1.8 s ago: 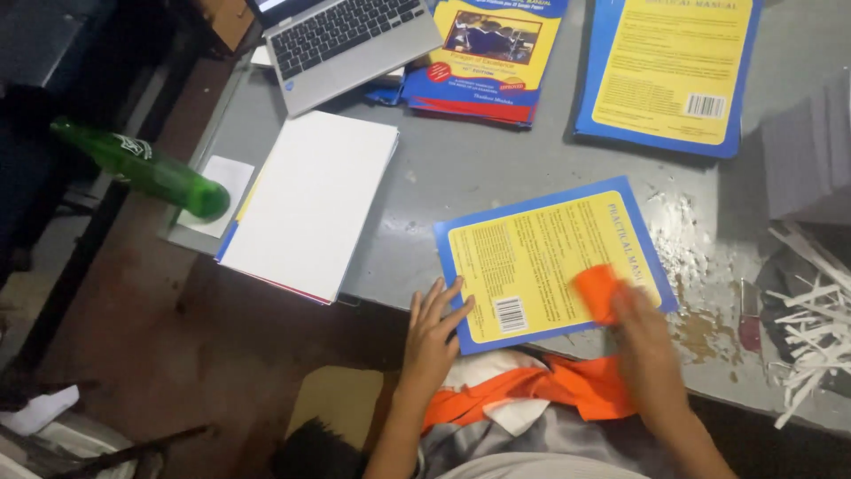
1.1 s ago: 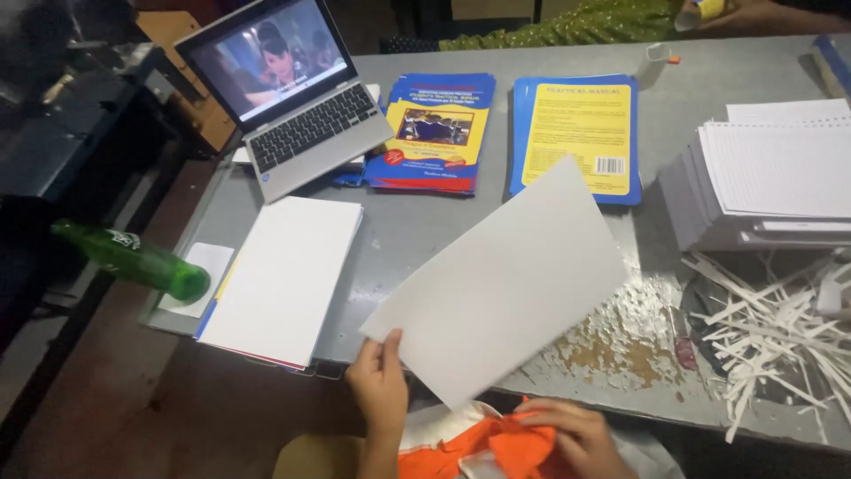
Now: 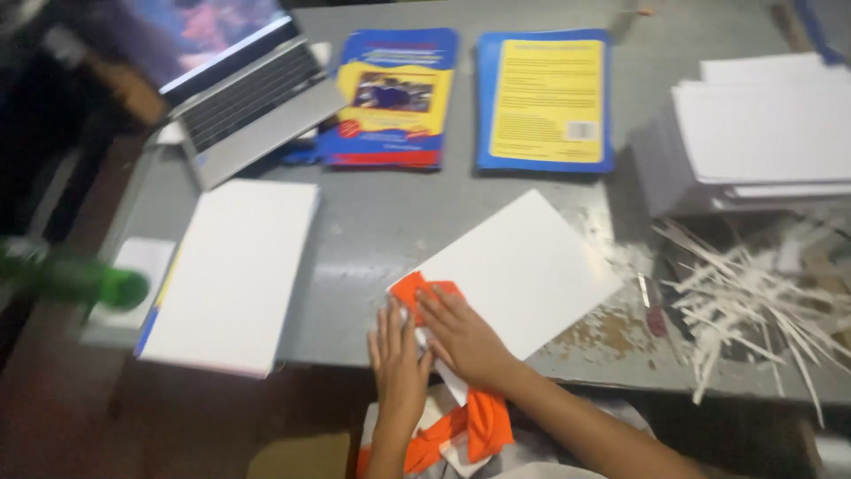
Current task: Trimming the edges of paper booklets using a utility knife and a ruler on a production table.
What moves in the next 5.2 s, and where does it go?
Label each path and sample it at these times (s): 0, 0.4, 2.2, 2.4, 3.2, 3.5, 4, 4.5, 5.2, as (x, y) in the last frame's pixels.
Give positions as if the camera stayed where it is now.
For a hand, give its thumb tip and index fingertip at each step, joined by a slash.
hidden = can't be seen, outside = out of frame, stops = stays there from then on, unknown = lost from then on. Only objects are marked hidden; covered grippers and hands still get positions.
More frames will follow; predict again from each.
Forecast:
orange cloth: (472, 406) (538, 372) (489, 431) (494, 428) (517, 411) (511, 423) (499, 420) (456, 436) (458, 431)
blue and yellow back cover sheet: (512, 286) (499, 286) (504, 175) (510, 122) (537, 108) stops
front cover sheet with photo and white reverse: (233, 274) (233, 274) (233, 274) (233, 274) (233, 274) (233, 274) (233, 274) (242, 270) (384, 263)
left hand: (432, 350)/(412, 309) (438, 341)/(412, 302) (469, 251)/(468, 260) (488, 189)/(487, 188) (529, 195)/(518, 240) (234, 268)/(237, 298) (332, 269)/(318, 247) (290, 335)/(245, 319) (379, 351)/(383, 354)
right hand: (426, 340)/(414, 303) (588, 322)/(568, 282) (506, 433)/(487, 426) unknown

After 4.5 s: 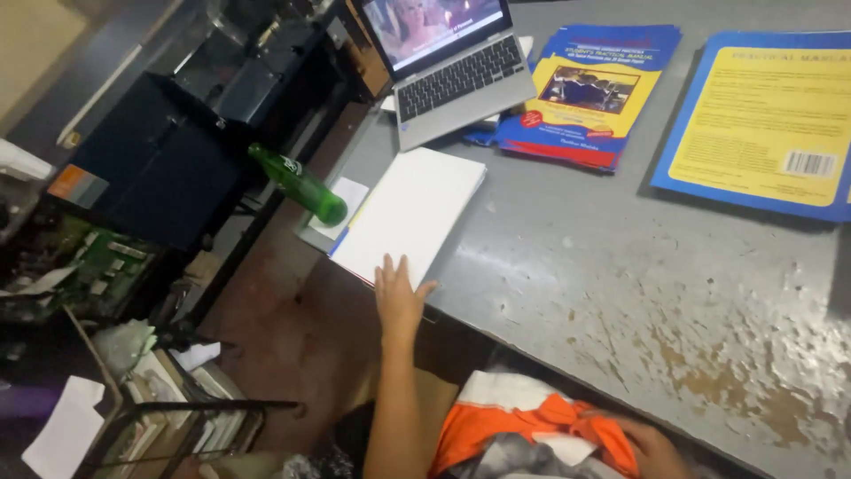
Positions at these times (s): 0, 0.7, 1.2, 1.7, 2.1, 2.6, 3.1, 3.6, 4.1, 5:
orange cloth: (545, 428) (549, 426) (561, 427) (561, 433) (539, 432) (554, 427) (585, 433) stops
front cover sheet with photo and white reverse: (410, 217) (525, 240) (634, 304) (631, 307) (631, 307) (630, 301) (629, 300) (680, 280) (710, 291) (743, 316)
utility knife with dark red handle: outside outside outside outside outside outside outside (846, 417) (837, 424) (658, 422)
left hand: (429, 281)/(401, 255) (496, 314)/(500, 318) (553, 355)/(558, 339) (466, 273)/(502, 243) (451, 290)/(474, 284) (532, 350)/(524, 362) (545, 359)/(536, 342) (575, 338)/(566, 325) (586, 336)/(572, 306) (624, 356)/(634, 322)
right hand: (588, 452)/(577, 427) (595, 444)/(580, 430) (598, 443)/(585, 424) (598, 440)/(583, 430) (593, 446)/(582, 430) (625, 461)/(600, 429) (840, 429)/outside (837, 438)/outside (833, 446)/outside (655, 438)/(642, 434)

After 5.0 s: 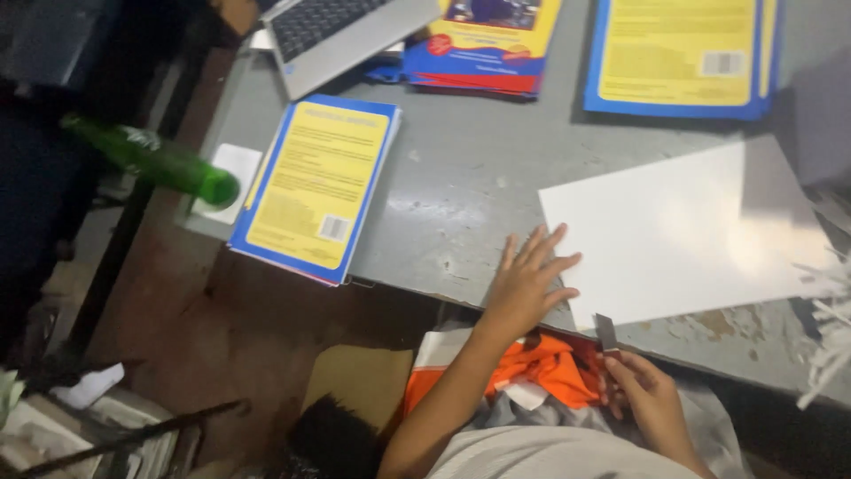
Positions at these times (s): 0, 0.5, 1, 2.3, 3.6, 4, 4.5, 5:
utility knife with dark red handle: (609, 345) (617, 344) (606, 339) (605, 346) (597, 344) (591, 337) (588, 335) (584, 338)
right hand: (610, 360)/(596, 359) (621, 354)/(603, 361) (609, 352)/(595, 360) (607, 357)/(593, 366) (599, 354)/(584, 363) (594, 352)/(578, 359) (591, 351)/(577, 359) (587, 352)/(574, 360)

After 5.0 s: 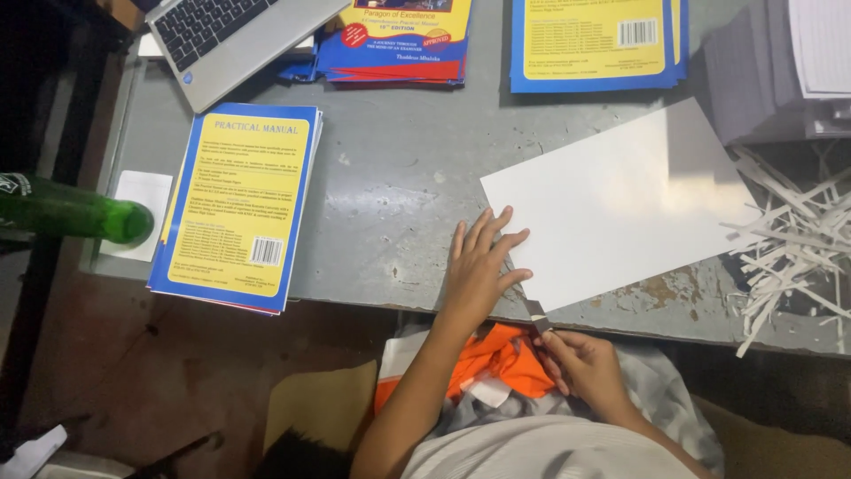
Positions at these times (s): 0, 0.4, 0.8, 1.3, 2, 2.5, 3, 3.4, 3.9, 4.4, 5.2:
orange cloth: (499, 362) (499, 362) (499, 362) (499, 362) (499, 362) (499, 362) (499, 362) (499, 362) (499, 362) (511, 355) (581, 310)
front cover sheet with photo and white reverse: (621, 206) (620, 211) (616, 212) (615, 217) (559, 222) (565, 220) (564, 222) (505, 252) (443, 209) (465, 223) (516, 229)
utility knife with dark red handle: (541, 323) (554, 316) (775, 262) outside (749, 263) (725, 257) (725, 257) (725, 247) stops
thin white paper strip: (523, 301) (547, 317) (761, 338) outside hidden hidden hidden hidden hidden hidden hidden
left hand: (529, 275)/(527, 236) (528, 270)/(527, 231) (526, 269)/(528, 236) (532, 282)/(527, 236) (482, 306)/(466, 249) (483, 329)/(487, 268) (476, 311)/(481, 275) (393, 282)/(401, 275) (363, 258)/(351, 254) (386, 254)/(374, 250) (417, 262)/(394, 237)
right hand: (546, 336)/(534, 347) (561, 334)/(546, 339) (767, 276)/(749, 278) outside (759, 273)/(766, 264) (717, 274)/(738, 255) (711, 275)/(725, 259) (704, 285)/(700, 260) (563, 342)/(589, 346) (551, 369)/(549, 346) (666, 284)/(673, 277)

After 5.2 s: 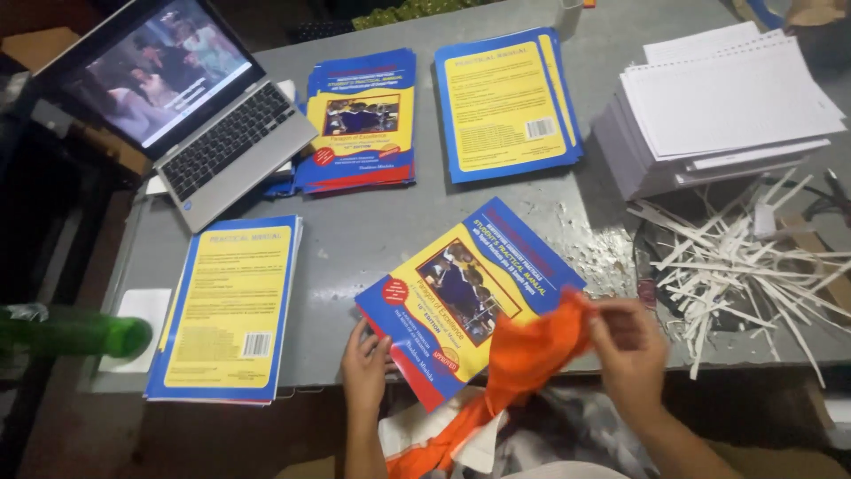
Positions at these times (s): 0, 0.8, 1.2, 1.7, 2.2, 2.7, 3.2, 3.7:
orange cloth: (529, 357) (478, 325) (436, 362) (510, 330) (495, 367) (428, 382) (423, 383) hidden
left hand: (388, 337)/(367, 318) (386, 346)/(346, 315) (405, 360)/(391, 320) (407, 355)/(389, 321) (406, 354)/(386, 320) (405, 354)/(386, 322) (390, 360)/(381, 329) (407, 367)/(381, 317)
right hand: (590, 322)/(593, 315) (468, 278)/(497, 222) (414, 318)/(409, 275) (524, 271)/(548, 235) (503, 322)/(523, 277) (408, 331)/(398, 295) (395, 324)/(366, 303) unknown

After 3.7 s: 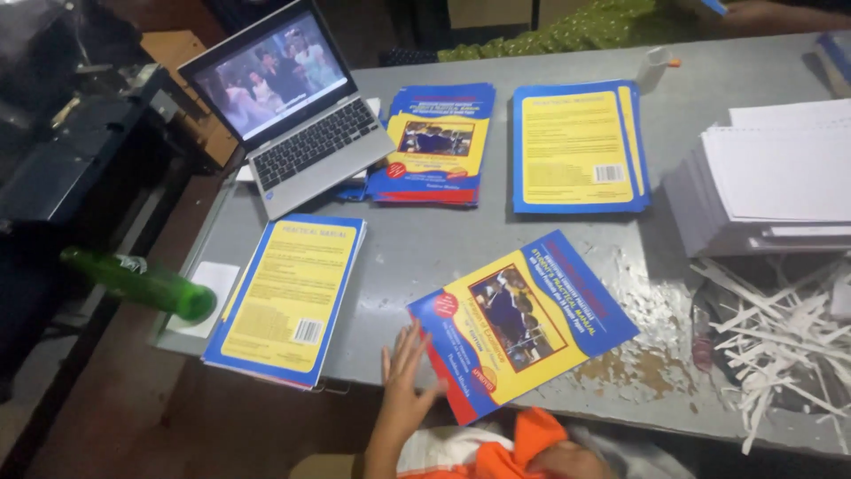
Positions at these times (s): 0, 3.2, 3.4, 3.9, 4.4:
front cover sheet with photo and white reverse: (521, 323) (430, 140) stops
blue and yellow back cover sheet: (287, 298) (295, 280) (289, 285) (291, 285) (266, 223)
left hand: (448, 386)/(431, 332) (310, 349)/(308, 351) (296, 363)/(305, 365) (296, 348)/(284, 357) (187, 364)/(168, 360)

